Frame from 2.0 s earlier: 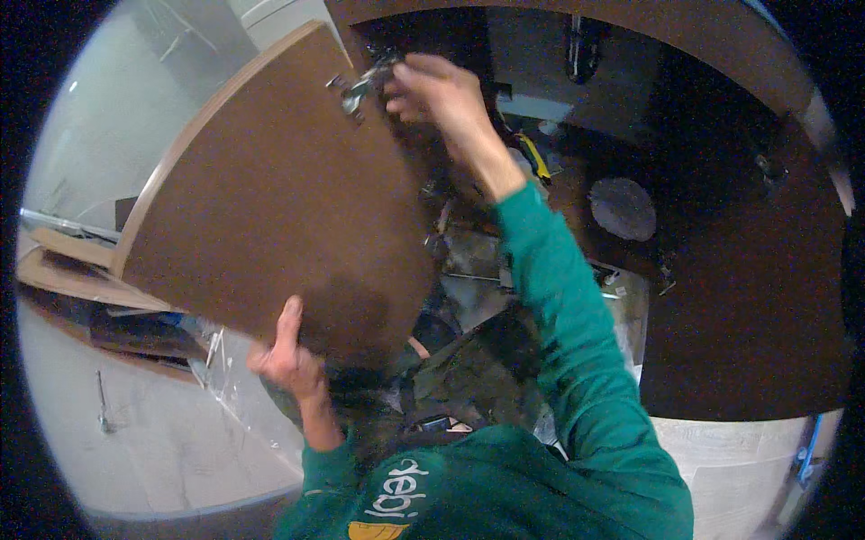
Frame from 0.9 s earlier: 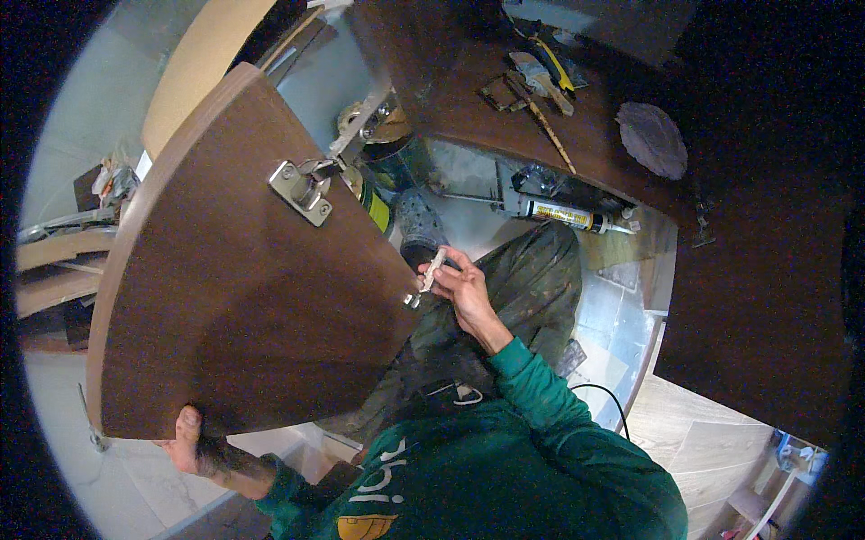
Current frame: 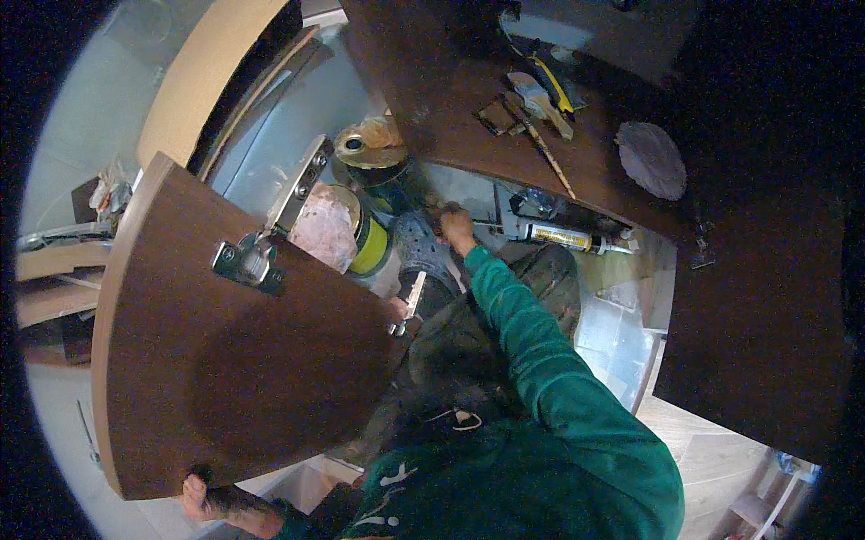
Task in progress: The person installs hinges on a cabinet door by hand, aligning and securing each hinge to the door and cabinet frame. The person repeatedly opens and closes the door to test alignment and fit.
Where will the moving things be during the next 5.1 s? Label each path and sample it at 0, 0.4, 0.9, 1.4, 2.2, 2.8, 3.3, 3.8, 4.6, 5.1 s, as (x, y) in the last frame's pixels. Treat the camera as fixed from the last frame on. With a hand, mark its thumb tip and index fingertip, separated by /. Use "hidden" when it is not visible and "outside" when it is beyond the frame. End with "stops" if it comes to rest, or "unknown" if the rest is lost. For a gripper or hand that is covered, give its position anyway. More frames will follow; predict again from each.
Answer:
brown wooden cabinet door with hinges: (236, 351) (231, 357) (234, 356) (252, 334) (241, 345) (242, 329) (229, 325) (183, 322) (252, 318) (242, 294)
small crumpled rag: hidden (438, 199) (439, 195) (432, 196) (429, 217) (629, 273) (617, 256) stops
left hand: (192, 477)/(190, 470) (190, 485)/(191, 475) (189, 473)/(186, 467) (185, 449)/(171, 433) (178, 447)/(162, 424) (183, 445)/(168, 425) (173, 436)/(168, 410) (133, 445)/(132, 431) unknown
right hand: (441, 213)/(442, 215) (446, 191)/(447, 198) (444, 199)/(452, 198) (437, 203)/(442, 192) (440, 218)/(446, 214) (625, 270)/(630, 267) (636, 282)/(639, 280) (566, 314)/(566, 317) (583, 381)/(595, 367) (582, 381)/(595, 367)

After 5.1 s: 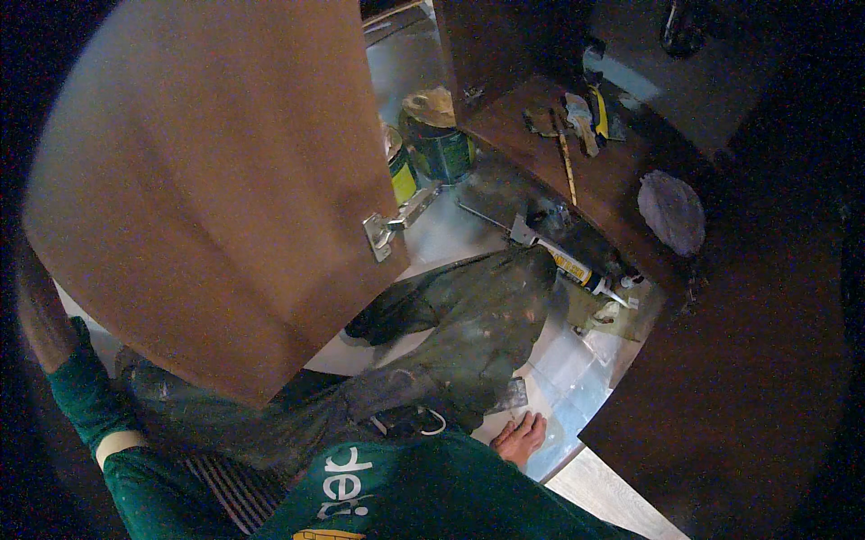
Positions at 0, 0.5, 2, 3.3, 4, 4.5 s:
brown wooden cabinet door with hinges: (215, 153) (220, 141) (211, 143) (246, 185) (246, 198) (248, 213)
caulking gun with white sealant tube: (564, 261) (564, 261) (564, 261) (564, 261) (589, 253) (594, 250)
right hand: (512, 423)/(531, 414) (519, 422)/(535, 414) (561, 335)/(565, 330) outside (548, 230)/(551, 202) (548, 221)/(561, 196)

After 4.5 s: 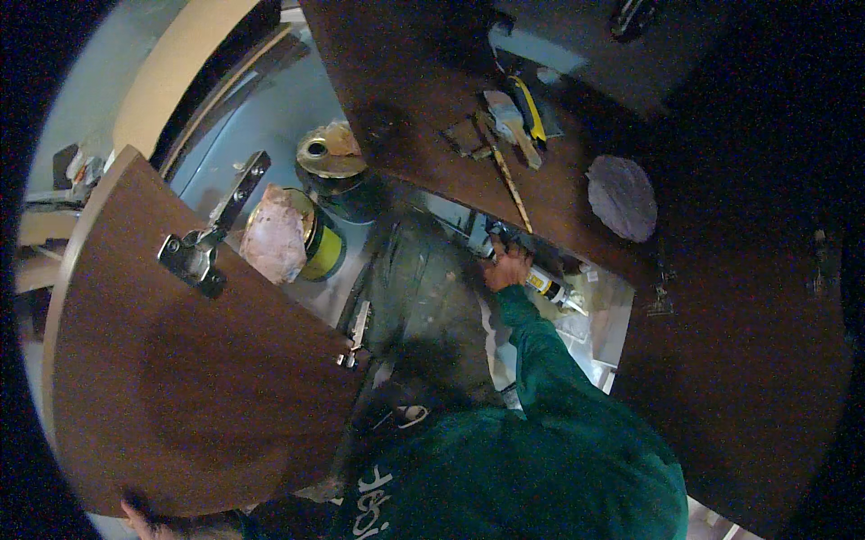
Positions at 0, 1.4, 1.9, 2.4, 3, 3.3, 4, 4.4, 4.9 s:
brown wooden cabinet door with hinges: (189, 364) (159, 332) (139, 385) (132, 374) (130, 329) (133, 320) (147, 314) (121, 297) (104, 253)
left hand: (129, 497)/(123, 481) (130, 472)/(109, 448) (127, 472)/(106, 446) (130, 468)/(100, 435) (161, 438)/(127, 426) (165, 424)/(136, 417) unknown
right hand: (484, 264)/(494, 235) (295, 36)/outside (224, 181)/(261, 54) (214, 175)/(271, 43) (216, 155)/(277, 63) (204, 150)/(269, 89) (193, 151)/(288, 8) (195, 116)/(262, 21) (178, 77)/outside

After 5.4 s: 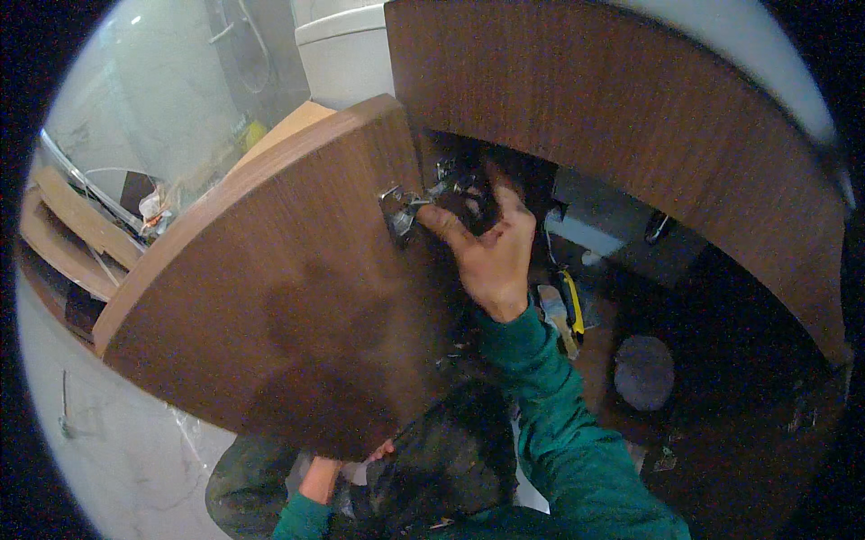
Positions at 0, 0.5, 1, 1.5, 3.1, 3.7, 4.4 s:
brown wooden cabinet door with hinges: (291, 297) (272, 317) (264, 318) (267, 308) (283, 341) stops
right hand: (421, 212)/(469, 167) (416, 227)/(467, 178) (401, 215)/(442, 196) (415, 200)/(437, 193) (446, 168)/(440, 186) (440, 179)/(440, 203) (450, 171)/(447, 184)

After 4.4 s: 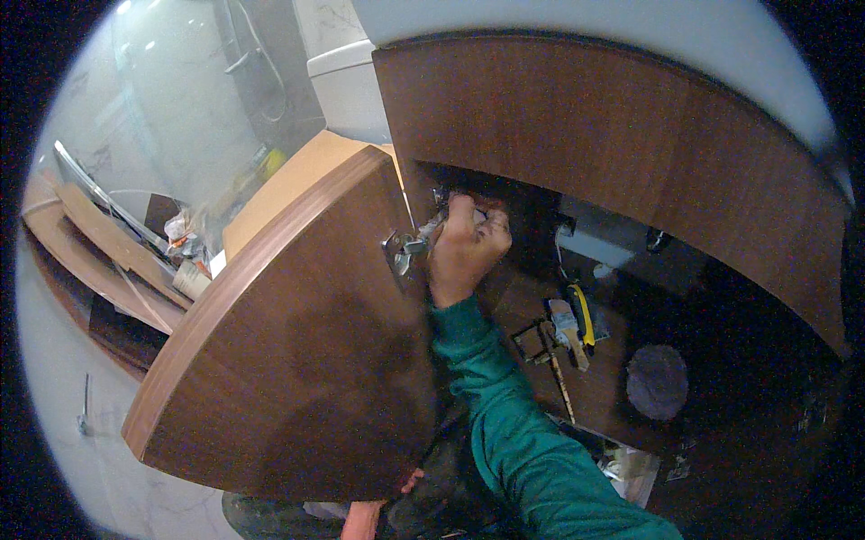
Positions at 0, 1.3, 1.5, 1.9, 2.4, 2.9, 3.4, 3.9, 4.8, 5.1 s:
brown wooden cabinet door with hinges: (304, 351) (307, 352) (310, 350) (318, 350) (320, 368) (316, 353) (308, 334) (308, 350) (289, 332) (286, 327)
right hand: (458, 197)/(457, 208) (475, 199)/(470, 212) (473, 198)/(469, 203) (473, 188)/(470, 199) (472, 190)/(467, 215) (473, 195)/(469, 219) (488, 193)/(484, 214) (469, 188)/(479, 202) (437, 152)/(441, 149) (437, 149)/(443, 144)

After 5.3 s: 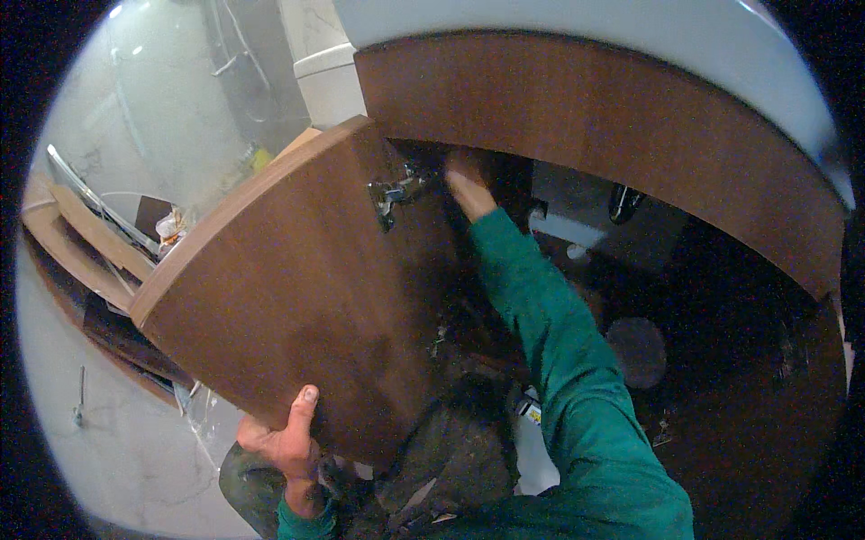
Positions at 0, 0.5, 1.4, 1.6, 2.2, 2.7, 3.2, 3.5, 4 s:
brown wooden cabinet door with hinges: (297, 290) (295, 295) (295, 294) (293, 295) (311, 287) (293, 278) (271, 285) (259, 293) (272, 287)
left hand: (305, 390)/(290, 380) (309, 393)/(273, 366) (316, 415)/(264, 389) (315, 406)/(272, 381) (320, 378)/(305, 362) (288, 377)/(270, 364) (206, 387)/(192, 378) (202, 397)/(184, 387) (229, 378)/(207, 364)
right hand: (435, 154)/(442, 149) (412, 187)/(438, 168) (406, 202)/(443, 169) (406, 197)/(436, 179) (415, 194)/(441, 165) (439, 184)/(443, 165) (438, 331)/(448, 304) (430, 337)/(440, 290) (430, 323)/(444, 286)

